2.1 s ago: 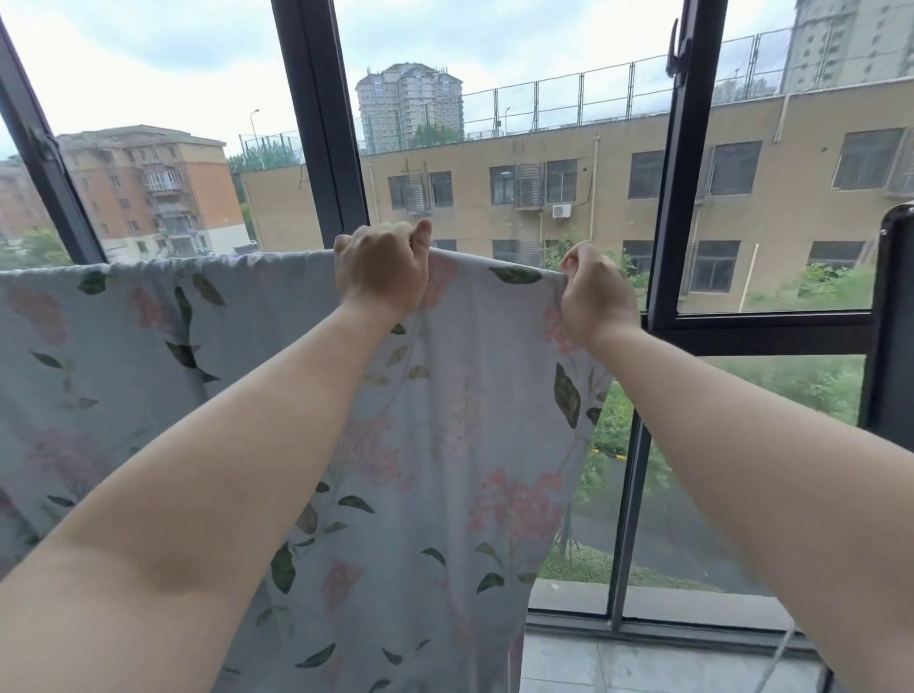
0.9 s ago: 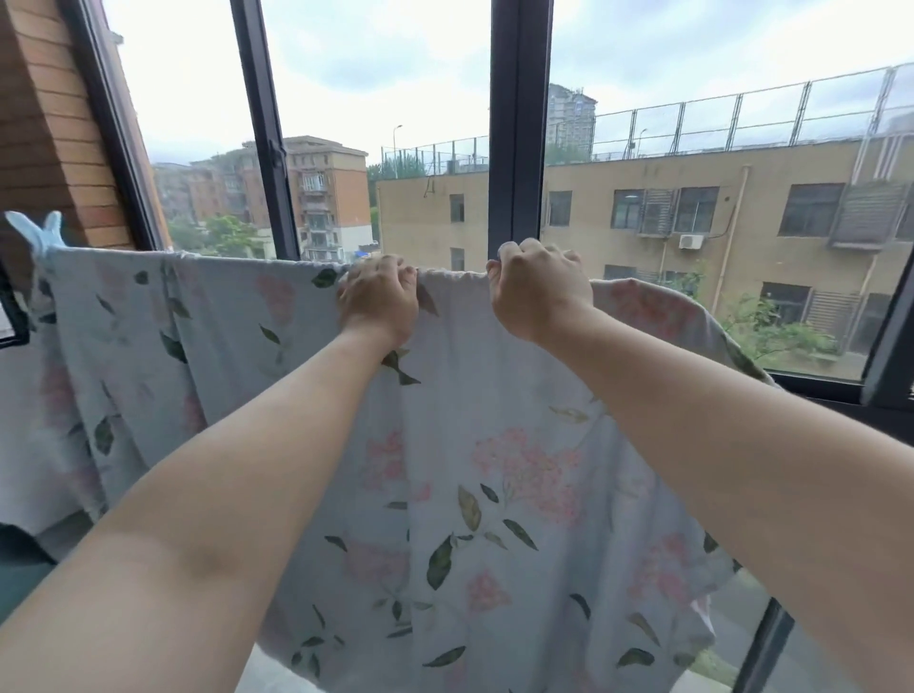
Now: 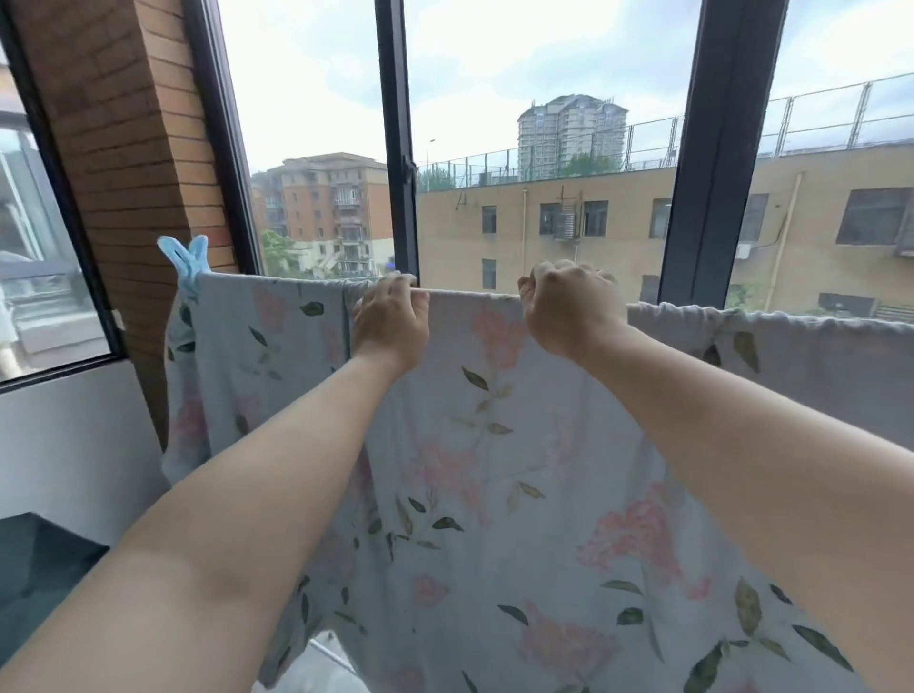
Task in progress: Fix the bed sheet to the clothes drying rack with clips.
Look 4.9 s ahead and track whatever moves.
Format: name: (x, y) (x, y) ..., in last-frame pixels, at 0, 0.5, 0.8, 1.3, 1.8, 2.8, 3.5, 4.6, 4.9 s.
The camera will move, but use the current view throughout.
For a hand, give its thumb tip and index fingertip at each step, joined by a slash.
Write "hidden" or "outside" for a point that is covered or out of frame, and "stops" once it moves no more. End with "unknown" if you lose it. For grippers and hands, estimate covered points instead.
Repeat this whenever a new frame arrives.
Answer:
floral bed sheet: (543, 486) (410, 445) (375, 437) (364, 439) (365, 441) (366, 445) (337, 445) (207, 404) (189, 400)
left hand: (419, 292)/(410, 282) (335, 277)/(346, 282) (325, 276)/(324, 295) (288, 274)/(292, 293) (266, 273)/(268, 291) (265, 275)/(267, 289) (259, 275)/(265, 287) (179, 289)/(192, 291) (180, 290)/(188, 288)
right hand: (530, 274)/(544, 285) (388, 277)/(409, 287) (377, 273)/(403, 303) (379, 272)/(408, 301) (379, 273)/(409, 304) (386, 274)/(416, 303) (377, 267)/(400, 293) (161, 254)/(211, 240) (169, 256)/(191, 253)

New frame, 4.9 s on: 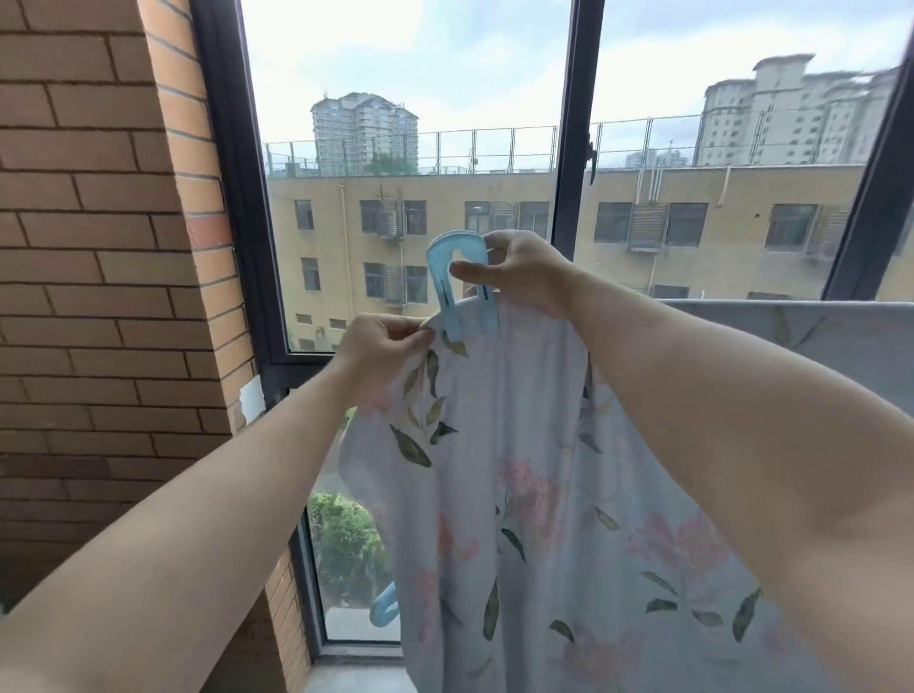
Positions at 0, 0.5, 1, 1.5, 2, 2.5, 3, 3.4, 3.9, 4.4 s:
floral bed sheet: (628, 529) (609, 525) (606, 523) (610, 526) (608, 522) (613, 524) (611, 519) (615, 519) stops
large light blue plastic clip: (463, 281) (452, 272) (459, 269) (472, 264) (477, 268) (476, 270) (485, 270) (490, 274) (488, 270) (489, 261)
left hand: (433, 332)/(434, 325) (403, 331)/(398, 336) (383, 335)/(375, 336) (363, 348)/(358, 344) (444, 296)/(452, 300) (438, 314)/(441, 317) (406, 326)/(408, 327) (391, 343)/(401, 342) (403, 361)/(399, 365) (419, 304)/(427, 307)
right hand: (448, 269)/(461, 263) (438, 265)/(464, 251) (445, 252)/(470, 246) (462, 243)/(485, 243) (468, 253)/(485, 251) (472, 215)/(471, 236) (485, 213)/(487, 228) (489, 219)/(490, 232) (491, 217)/(493, 229) (495, 208)/(498, 221)

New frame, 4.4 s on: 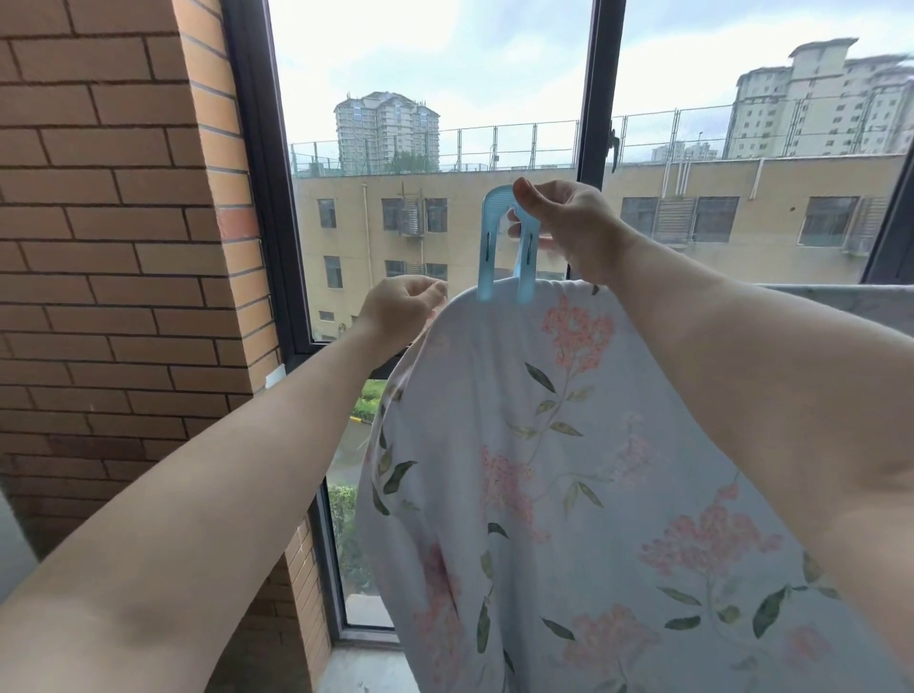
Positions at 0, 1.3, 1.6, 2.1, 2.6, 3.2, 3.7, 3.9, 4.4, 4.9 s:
floral bed sheet: (636, 507) (681, 532) (744, 519) (844, 513) outside outside outside outside outside outside
left hand: (439, 289)/(447, 292) (510, 284)/(511, 282) (640, 298)/(647, 285) (893, 324)/(865, 302) outside outside outside outside outside outside
right hand: (514, 191)/(517, 206) (583, 243)/(608, 295) (726, 276)/(726, 300) outside outside outside outside outside outside outside

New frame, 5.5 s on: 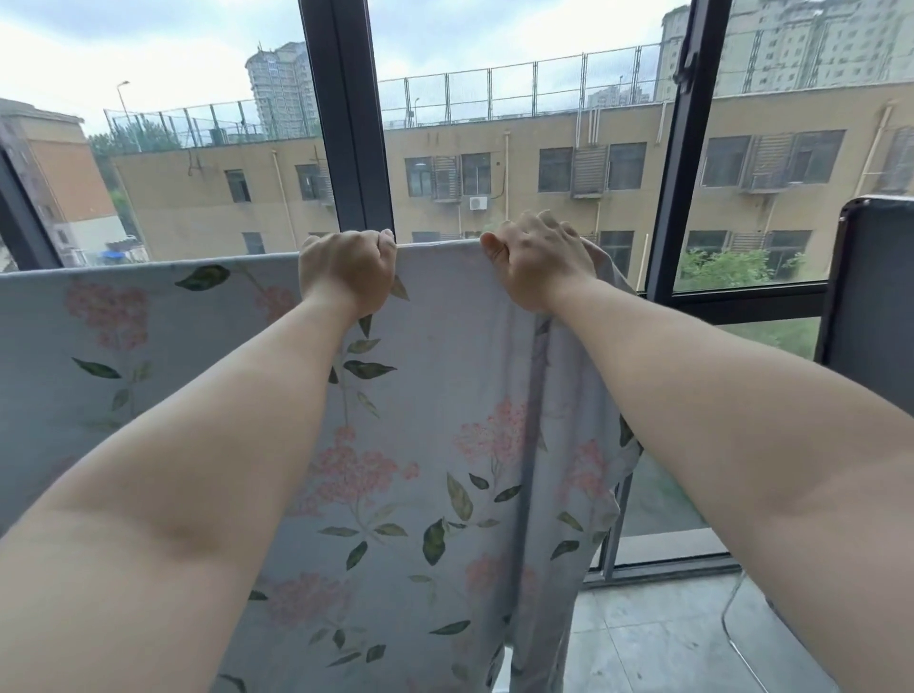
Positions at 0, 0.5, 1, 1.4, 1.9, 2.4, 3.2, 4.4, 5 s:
floral bed sheet: (321, 472) (333, 466) (333, 462) (334, 457) (340, 461) (338, 461) (318, 475) (270, 496) (133, 513)
left hand: (382, 227)/(373, 262) (387, 227)/(375, 265) (383, 227)/(374, 266) (378, 226)/(368, 263) (385, 229)/(368, 258) (382, 228)/(368, 265) (387, 227)/(376, 259) (279, 274)/(281, 247) (75, 287)/(86, 256)
right hand: (490, 235)/(505, 250) (557, 254)/(583, 261) (595, 294)/(618, 293) (635, 341)/(635, 328) (706, 318)/(699, 303) (712, 309)/(708, 299) (477, 243)/(470, 211) (441, 245)/(451, 251) (220, 274)/(249, 267)

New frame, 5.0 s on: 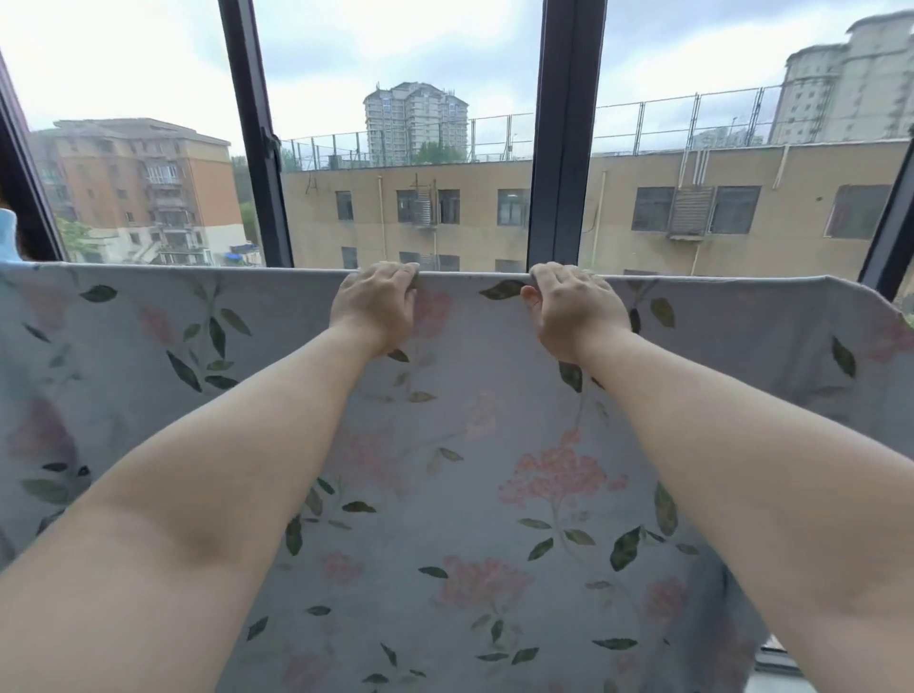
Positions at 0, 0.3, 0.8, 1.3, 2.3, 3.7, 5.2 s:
floral bed sheet: (428, 479) (398, 476) (402, 469) (406, 454) (333, 452) (196, 451) (104, 418)
left hand: (412, 286)/(411, 262) (300, 291)/(296, 261) (289, 286)/(292, 261) (297, 294)/(294, 273) (229, 281)/(240, 259) outside outside
right hand: (531, 287)/(537, 283) (537, 272)/(555, 288) (496, 269)/(516, 287) (701, 315)/(700, 266) (393, 302)/(391, 259) (224, 294)/(246, 267) outside

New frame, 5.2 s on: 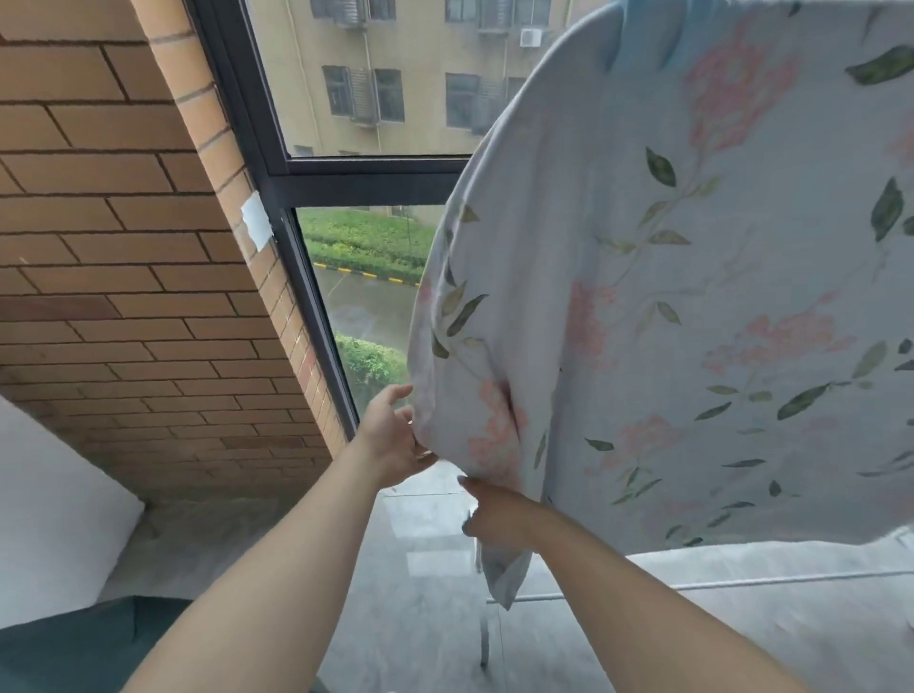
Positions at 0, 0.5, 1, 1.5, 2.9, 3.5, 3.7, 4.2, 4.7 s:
floral bed sheet: (700, 300) (657, 296) (713, 297) (741, 299) (727, 303) (693, 313) (682, 301) (660, 299) (666, 301)
large light blue plastic clip: hidden (486, 391) (486, 391) (499, 419) (476, 404) (432, 437) (426, 442) (458, 408) (528, 392)
left hand: (420, 391)/(440, 409) (392, 372)/(435, 307) (436, 368)/(478, 310) (478, 383)/(534, 352) (474, 315)/(487, 318) (427, 343)/(431, 342) (408, 368)/(417, 365) (382, 324)/(395, 328) (384, 382)/(392, 385)
right hand: (475, 522)/(467, 477) (517, 395)/(502, 413) (490, 422)/(510, 413) (464, 411)/(535, 395) (464, 412)/(483, 428) (424, 452)/(449, 457) (426, 451)/(443, 451) (464, 430)/(458, 409) (546, 412)/(529, 387)

